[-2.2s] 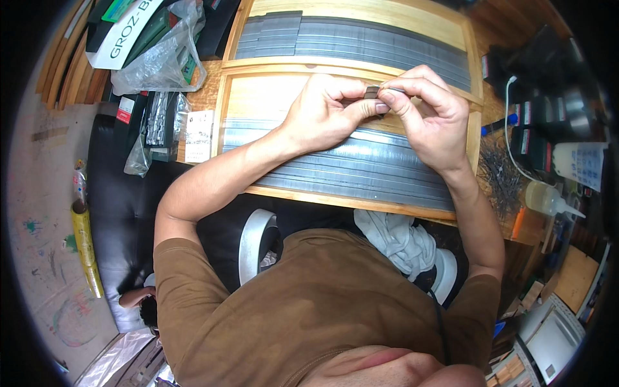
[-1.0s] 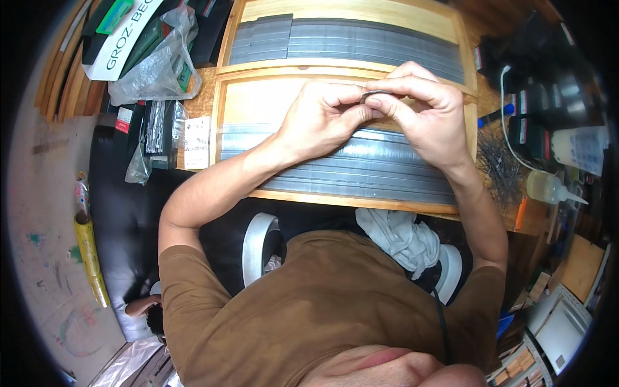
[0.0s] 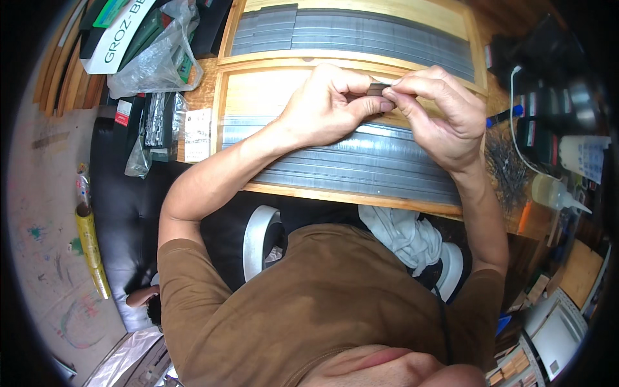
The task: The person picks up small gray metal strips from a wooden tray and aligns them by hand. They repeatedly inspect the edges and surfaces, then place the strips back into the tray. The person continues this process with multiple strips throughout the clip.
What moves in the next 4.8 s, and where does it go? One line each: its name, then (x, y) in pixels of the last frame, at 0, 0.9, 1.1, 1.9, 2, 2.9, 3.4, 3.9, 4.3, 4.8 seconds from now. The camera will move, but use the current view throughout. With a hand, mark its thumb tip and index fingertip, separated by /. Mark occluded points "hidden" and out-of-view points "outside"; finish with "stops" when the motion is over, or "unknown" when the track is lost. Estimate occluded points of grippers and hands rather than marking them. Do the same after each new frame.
stack of thin gray metal strips: (377, 90) (384, 94) (381, 96) (379, 92) (379, 92) (380, 91) (377, 92) (360, 77) (368, 83) (382, 84)
left hand: (390, 105)/(386, 109) (389, 107)/(393, 109) (390, 109)/(391, 112) (390, 113)/(395, 104) (389, 113)/(394, 104) (390, 111)/(393, 106) (391, 110)/(394, 101) (380, 96)/(389, 78) (385, 102)/(394, 86) (387, 100)/(387, 104)
right hand: (395, 94)/(395, 85) (378, 102)/(376, 89) (376, 101)/(375, 89) (380, 102)/(379, 86) (380, 101)/(379, 87) (380, 98)/(383, 88) (383, 93)/(379, 85) (446, 83)/(441, 75) (469, 112)/(466, 109) (382, 92)/(377, 81)

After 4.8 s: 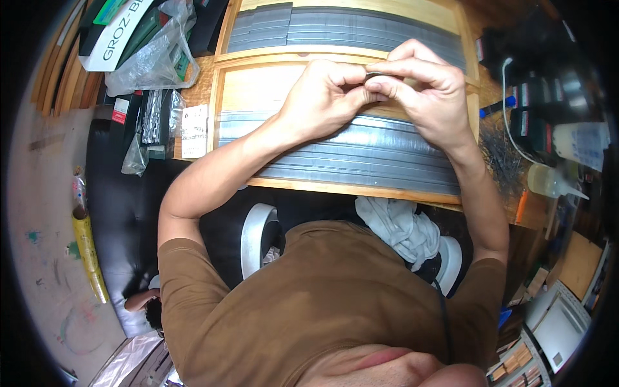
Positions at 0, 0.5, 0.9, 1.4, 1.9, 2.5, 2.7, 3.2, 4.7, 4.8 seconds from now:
stack of thin gray metal strips: (375, 75) (374, 78) (370, 81) (376, 85) (378, 82) (377, 82) (374, 85) (373, 82) (382, 89) (385, 88)
left hand: (381, 91)/(380, 95) (386, 95)/(389, 89) (383, 97)/(386, 95) (384, 98)/(391, 93) (383, 98)/(388, 93) (381, 100)/(388, 93) (387, 99)/(394, 92) (385, 99)/(391, 94) (384, 102)/(377, 110) (384, 103)/(376, 110)
right hand: (375, 82)/(370, 72) (378, 76)/(376, 68) (385, 86)/(384, 72) (380, 89)/(376, 79) (375, 90)/(373, 75) (374, 88)/(372, 76) (375, 83)/(373, 72) (373, 86)/(373, 73) (379, 99)/(378, 83) (382, 98)/(380, 80)

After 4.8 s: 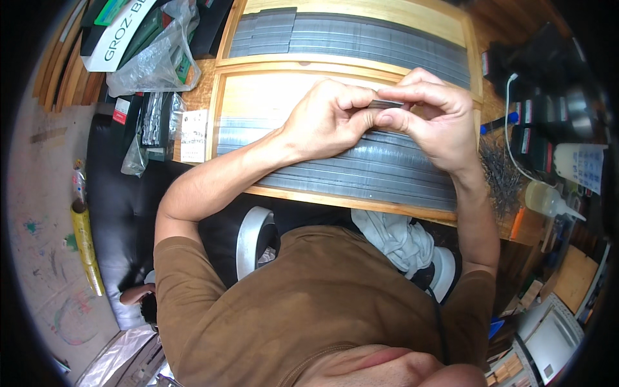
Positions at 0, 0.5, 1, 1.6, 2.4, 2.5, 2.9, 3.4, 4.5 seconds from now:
stack of thin gray metal strips: (385, 104) (378, 101) (381, 99) (400, 135) (367, 235) (367, 230) (364, 240) (361, 240) (357, 241)
left hand: (384, 117)/(376, 124) (387, 116)/(396, 110) (380, 114)/(390, 110) (378, 161)/(391, 144) (379, 226)/(381, 228) (376, 230)/(379, 232) (364, 243)/(366, 239) (359, 245)/(356, 246) (356, 245)/(363, 242)
right hand: (381, 114)/(380, 96) (387, 109)/(386, 99) (379, 108)/(376, 94) (386, 156)/(389, 142) (377, 212)/(371, 212) (373, 218)/(369, 212) (359, 245)/(361, 237) (354, 247)/(357, 238) (354, 248)/(357, 240)

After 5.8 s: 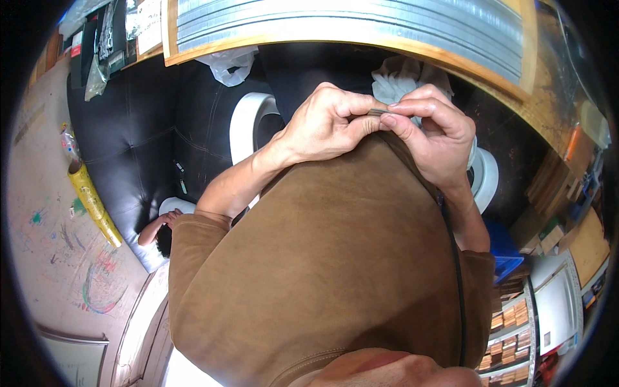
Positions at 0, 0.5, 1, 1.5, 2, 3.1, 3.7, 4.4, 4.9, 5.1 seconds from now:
stack of thin gray metal strips: (377, 112) (379, 112) (383, 109) (379, 97) (400, 110) (447, 101) (393, 101) (378, 110) (384, 110) (384, 109)
left hand: (387, 126)/(390, 117) (388, 125)/(395, 114) (389, 123)/(394, 113) (399, 118)/(406, 109) (404, 131)/(411, 121) (449, 145)/(458, 129) (407, 92)/(413, 92) (383, 118)/(388, 115) (384, 121)/(384, 123) (385, 121)/(384, 124)
right hand: (386, 120)/(390, 110) (390, 119)/(395, 112) (397, 111)/(402, 107) (564, 123)/(565, 122) (409, 113)/(410, 103) (458, 87)/(449, 63) (404, 70)/(393, 66) (376, 118)/(377, 105) stops

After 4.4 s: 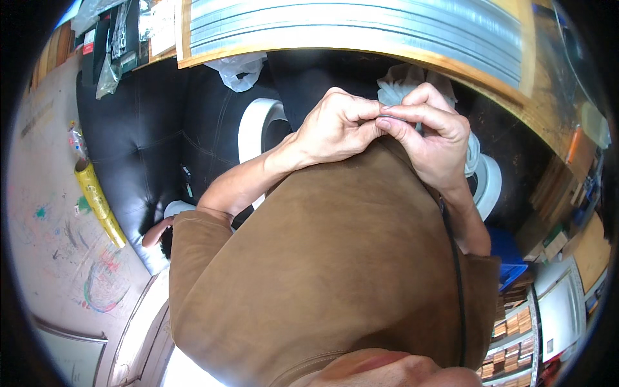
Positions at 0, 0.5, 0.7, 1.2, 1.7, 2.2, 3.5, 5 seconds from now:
left hand: (389, 123)/(394, 121) (390, 127)/(390, 128) (392, 127)/(390, 130) (393, 125)/(385, 130) (392, 126)/(381, 133) (393, 130)/(393, 126) (398, 129)/(394, 130) (411, 129)/(419, 117)
right hand: (383, 123)/(383, 111) (382, 122)/(382, 111) (381, 122)/(382, 111) (383, 122)/(384, 108) (384, 122)/(385, 111) (386, 122)/(388, 112) (390, 120)/(389, 111) (583, 127)/(583, 121)

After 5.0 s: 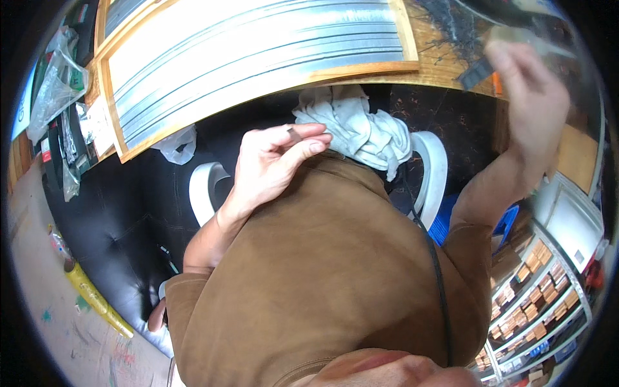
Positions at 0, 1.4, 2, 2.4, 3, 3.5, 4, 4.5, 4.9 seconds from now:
stack of thin gray metal strips: (294, 134) (319, 121) (316, 126) (312, 128) (309, 142) (312, 146) stops
left hand: (320, 146)/(325, 132) (331, 113)/(338, 108) (326, 119)/(332, 115) (320, 115)/(328, 113) (314, 151)/(316, 137) (314, 155)/(317, 140) stops
right hand: (484, 52)/(483, 45) (315, 169)/(315, 158) (340, 152)/(338, 136) (316, 101)/(305, 98) (309, 144)/(303, 139) (308, 152)/(305, 146) stops

